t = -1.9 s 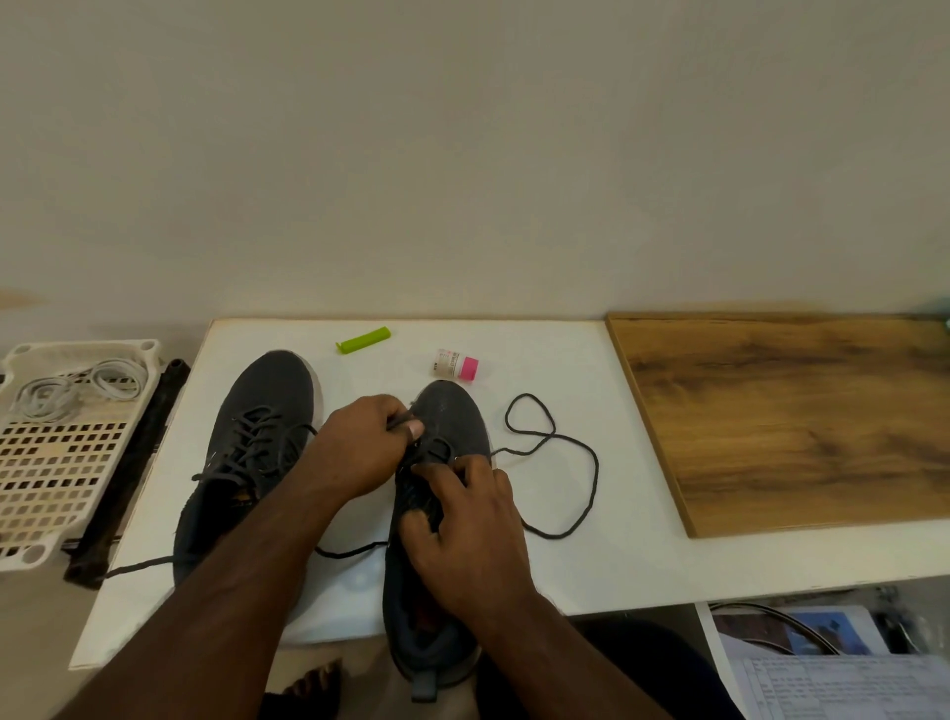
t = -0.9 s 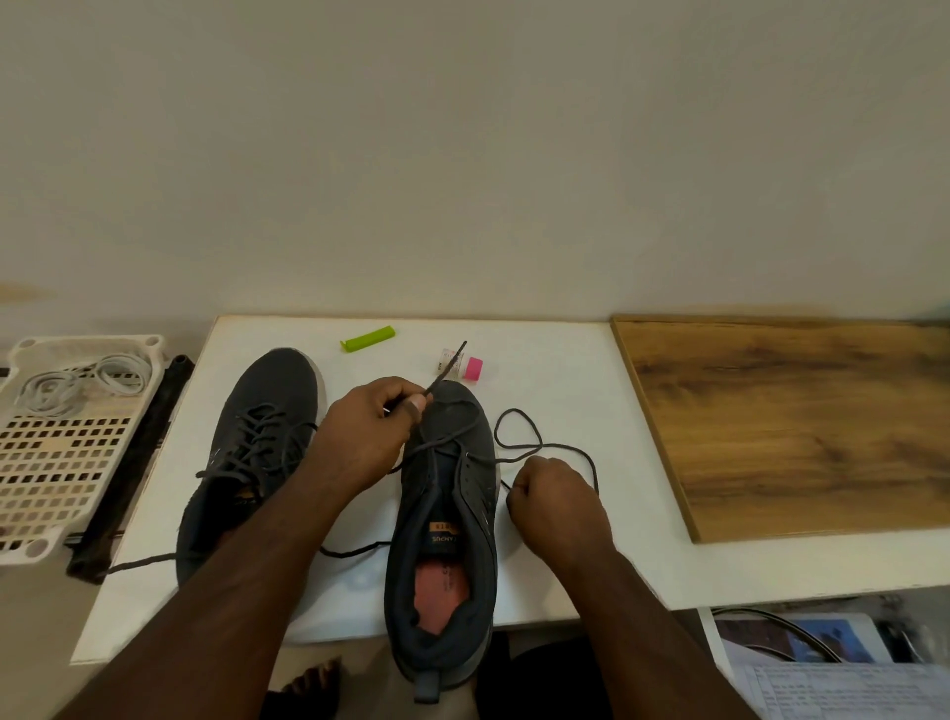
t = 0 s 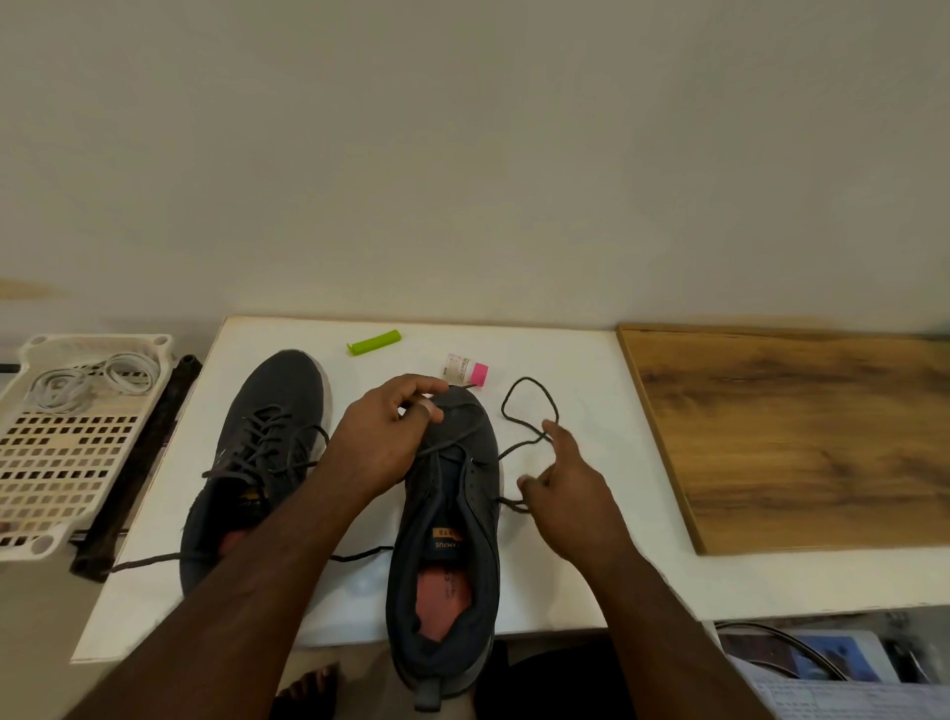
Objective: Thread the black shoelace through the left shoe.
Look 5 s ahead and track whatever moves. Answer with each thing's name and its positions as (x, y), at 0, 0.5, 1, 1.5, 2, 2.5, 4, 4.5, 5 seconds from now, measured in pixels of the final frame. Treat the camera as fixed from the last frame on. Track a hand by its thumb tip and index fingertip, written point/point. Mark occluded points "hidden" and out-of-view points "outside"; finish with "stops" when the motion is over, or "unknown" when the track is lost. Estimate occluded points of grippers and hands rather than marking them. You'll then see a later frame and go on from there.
black shoelace: (512, 442) (497, 422) (497, 441) (494, 444) (492, 446) (487, 447) (498, 471) (495, 442) (496, 452)
left hand: (426, 401)/(449, 385) (474, 418)/(484, 423) (479, 444)/(492, 451) (473, 444)/(479, 449) (470, 439)/(482, 445) (456, 434)/(476, 438) (480, 442)/(489, 458) (485, 448)/(487, 469) (489, 471)/(485, 460)
right hand: (523, 475)/(538, 425) (503, 435)/(499, 428) (486, 447)/(470, 440) (498, 452)/(481, 432) (501, 451)/(484, 434) (502, 452)/(496, 436) (518, 460)/(509, 491) (503, 435)/(497, 448) (502, 436)/(492, 459)

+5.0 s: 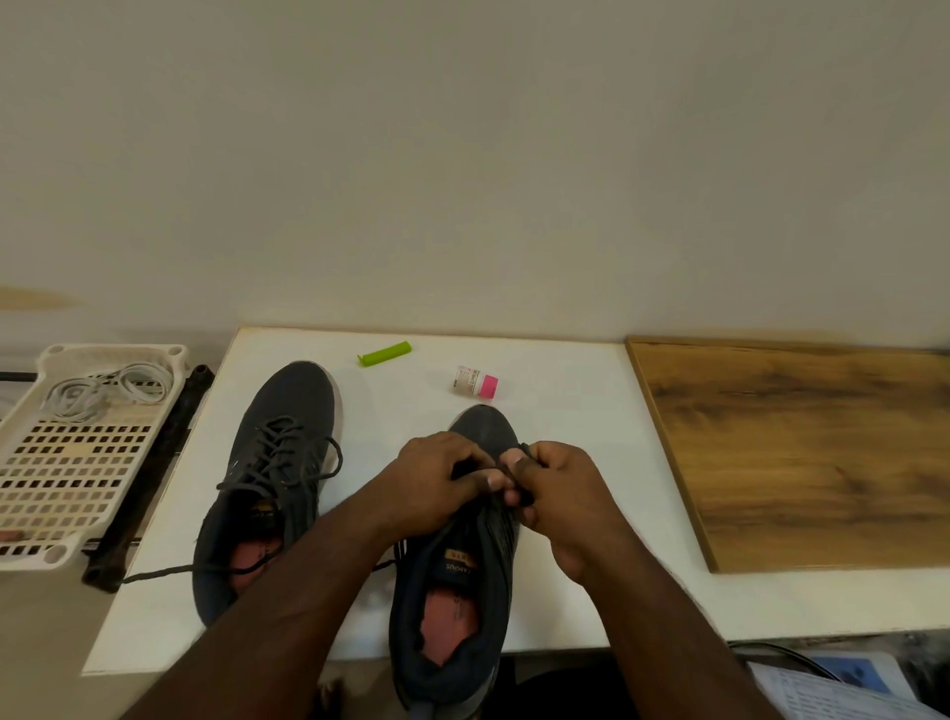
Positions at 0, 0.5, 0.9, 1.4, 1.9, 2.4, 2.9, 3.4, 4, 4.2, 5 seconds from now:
black shoelace: (508, 466) (502, 443) (526, 451) (524, 442) (521, 479) (481, 471) (487, 472) (479, 465) (471, 464) (466, 465) (458, 463)
left hand: (501, 485)/(497, 474) (494, 489)/(487, 474) (503, 430)/(501, 448) (473, 409)/(475, 425) (453, 391)/(455, 417) (370, 392)/(367, 371) (436, 413)/(428, 404) (463, 486)/(444, 494) (446, 484)/(448, 485) stops
right hand: (513, 450)/(504, 473) (519, 423)/(498, 431) (544, 401)/(524, 409) (629, 389)/(607, 389) (637, 388)/(634, 381) (689, 410)/(699, 393) (601, 412)/(602, 397) (502, 474)/(494, 474) (478, 477)/(472, 489) (474, 476)/(470, 487) (473, 477)/(471, 473)

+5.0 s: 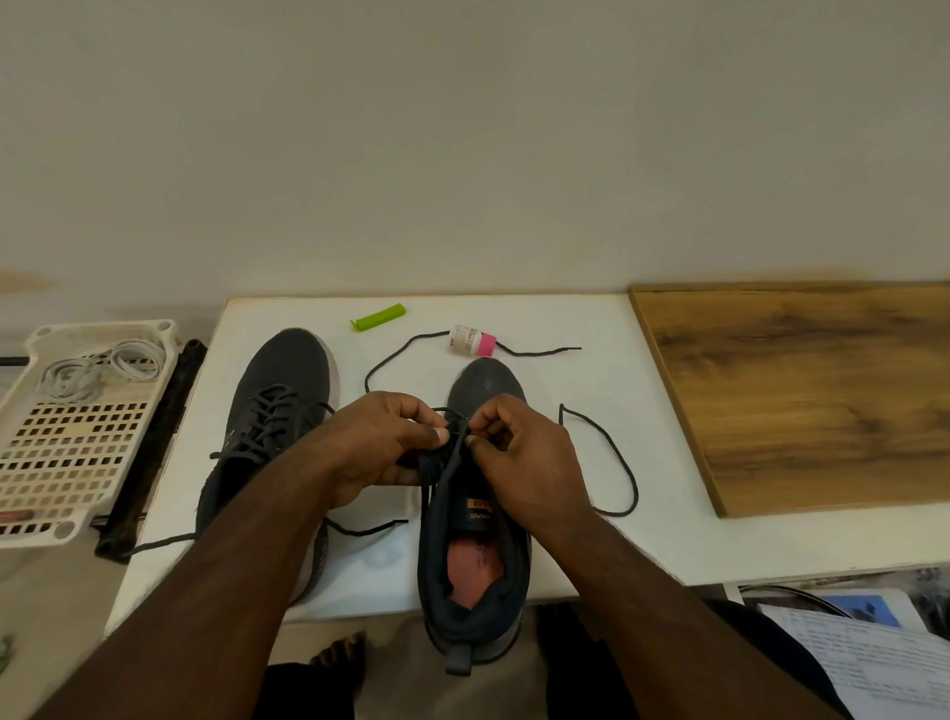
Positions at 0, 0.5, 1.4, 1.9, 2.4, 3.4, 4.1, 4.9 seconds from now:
black shoelace: (456, 422) (456, 421) (461, 424) (466, 423) (459, 423) (462, 425) (461, 424) (476, 435)
left hand: (442, 439)/(447, 438) (444, 437)/(449, 440) (449, 429)/(453, 437) (454, 420)/(452, 430) (403, 355)/(418, 368) (381, 337)/(402, 350) (395, 352)/(401, 366) (453, 434)/(441, 445)
right hand: (472, 435)/(469, 431) (471, 435)/(472, 432) (476, 437)/(473, 426) (482, 423)/(483, 409) (464, 471)/(454, 441) (458, 474)/(457, 437) (457, 475)/(453, 436) (549, 434)/(533, 421)

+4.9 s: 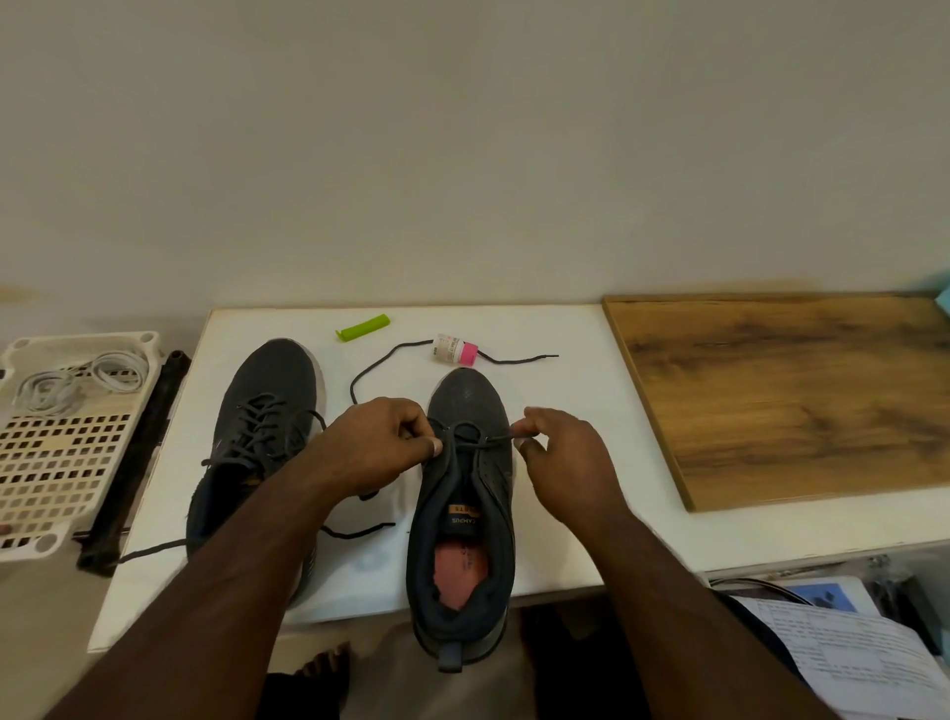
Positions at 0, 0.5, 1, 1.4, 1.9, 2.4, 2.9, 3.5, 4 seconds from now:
dark grey sneaker: (462, 512) (458, 506) (458, 502) (454, 497) (453, 496) (453, 494) (451, 493) (456, 497) (482, 499)
black shoelace: (460, 438) (457, 436) (454, 423) (456, 423) (452, 419) (452, 419) (455, 415) (439, 423) (449, 425)
left hand: (439, 437)/(427, 448) (413, 418)/(422, 427) (412, 408)/(417, 422) (443, 416)/(450, 419) (414, 396)/(421, 407) (414, 395)/(422, 409) (452, 407)/(453, 398) (427, 403)/(432, 417) (443, 405)/(436, 427)
right hand: (530, 436)/(514, 424) (535, 429)/(524, 414) (527, 422)/(518, 417) (523, 418)/(513, 417) (519, 416)/(510, 420) (517, 421)/(507, 424) (514, 421)/(505, 426) (456, 433)/(493, 405) (463, 463)/(490, 392)

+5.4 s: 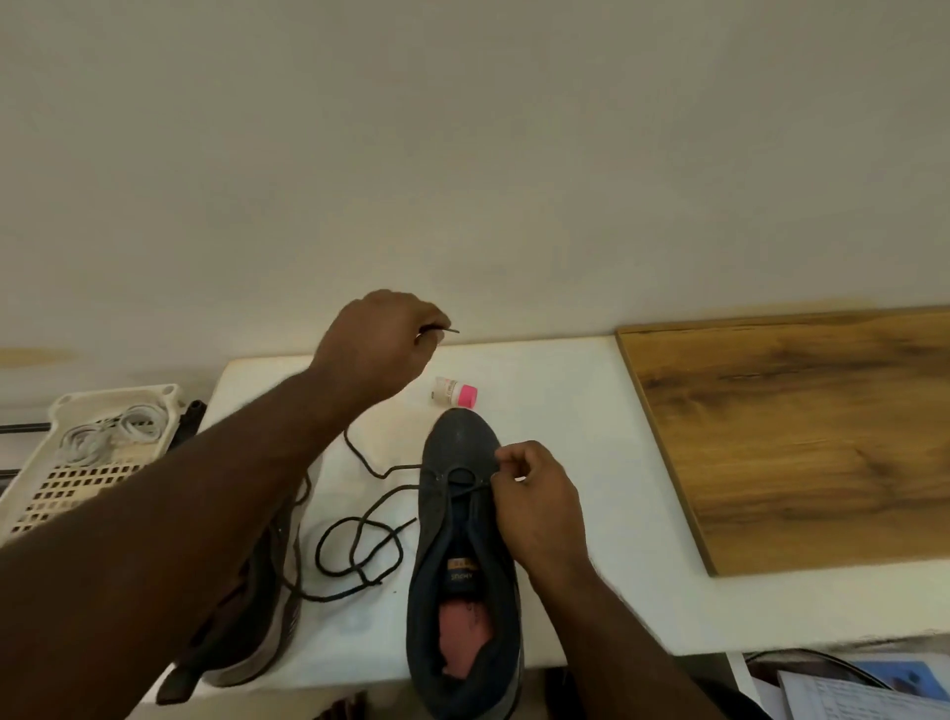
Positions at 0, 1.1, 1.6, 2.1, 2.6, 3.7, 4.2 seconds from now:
black shoelace: (389, 490) (460, 484) (471, 476) (474, 477) (474, 475) (467, 471) (481, 471)
left hand: (430, 331)/(441, 325) (457, 482)/(458, 494) (467, 477)/(465, 483) (467, 476)/(467, 489) (461, 482)/(472, 493) (455, 477)/(447, 457) (468, 500)/(453, 484)
right hand: (504, 473)/(495, 457) (494, 488)/(489, 505) (497, 485)/(490, 495) (504, 478)/(493, 484) (497, 479)/(483, 484) (517, 460)/(509, 461) (501, 459)/(497, 470)

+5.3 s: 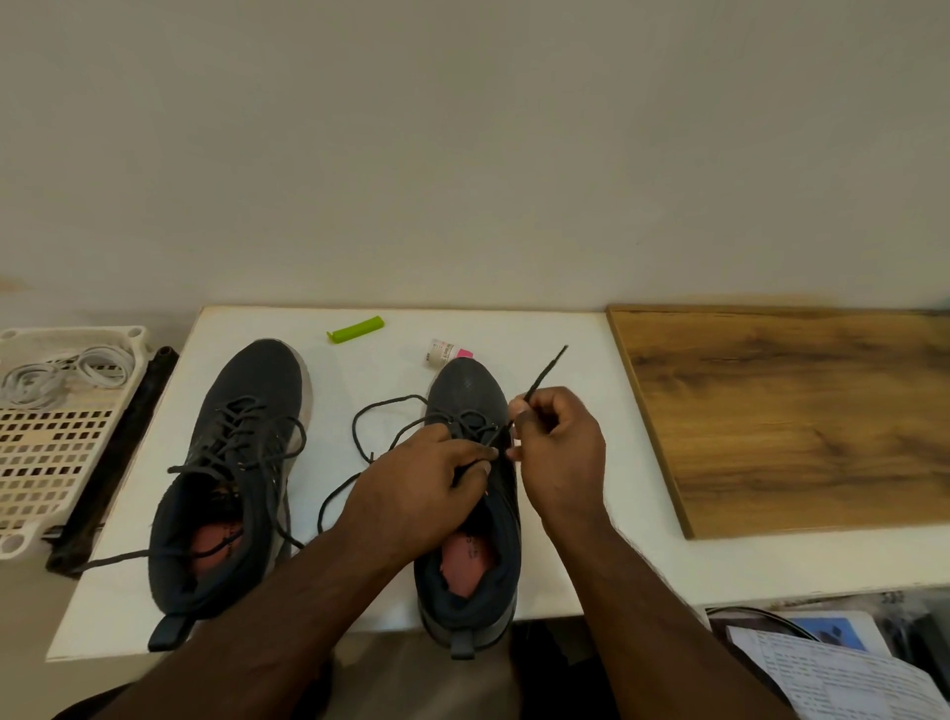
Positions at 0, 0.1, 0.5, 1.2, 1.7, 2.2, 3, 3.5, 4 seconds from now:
black shoelace: (502, 428) (506, 425) (509, 414) (508, 412) (524, 400) (506, 398) (526, 402) (514, 407) (472, 415)
left hand: (482, 454)/(497, 435) (483, 454)/(496, 436) (483, 456)/(492, 442) (483, 455)/(493, 442) (482, 456)/(493, 444) (482, 457)/(494, 448) (484, 458)/(492, 448) (486, 455)/(492, 443) (423, 366)/(457, 380)
right hand: (521, 399)/(518, 410) (523, 396)/(522, 399) (517, 395)/(522, 392) (521, 388)/(527, 382) (505, 402)/(506, 401) (485, 428)/(503, 393) (510, 399)/(528, 373) (520, 391)/(516, 389) (460, 450)/(448, 456)

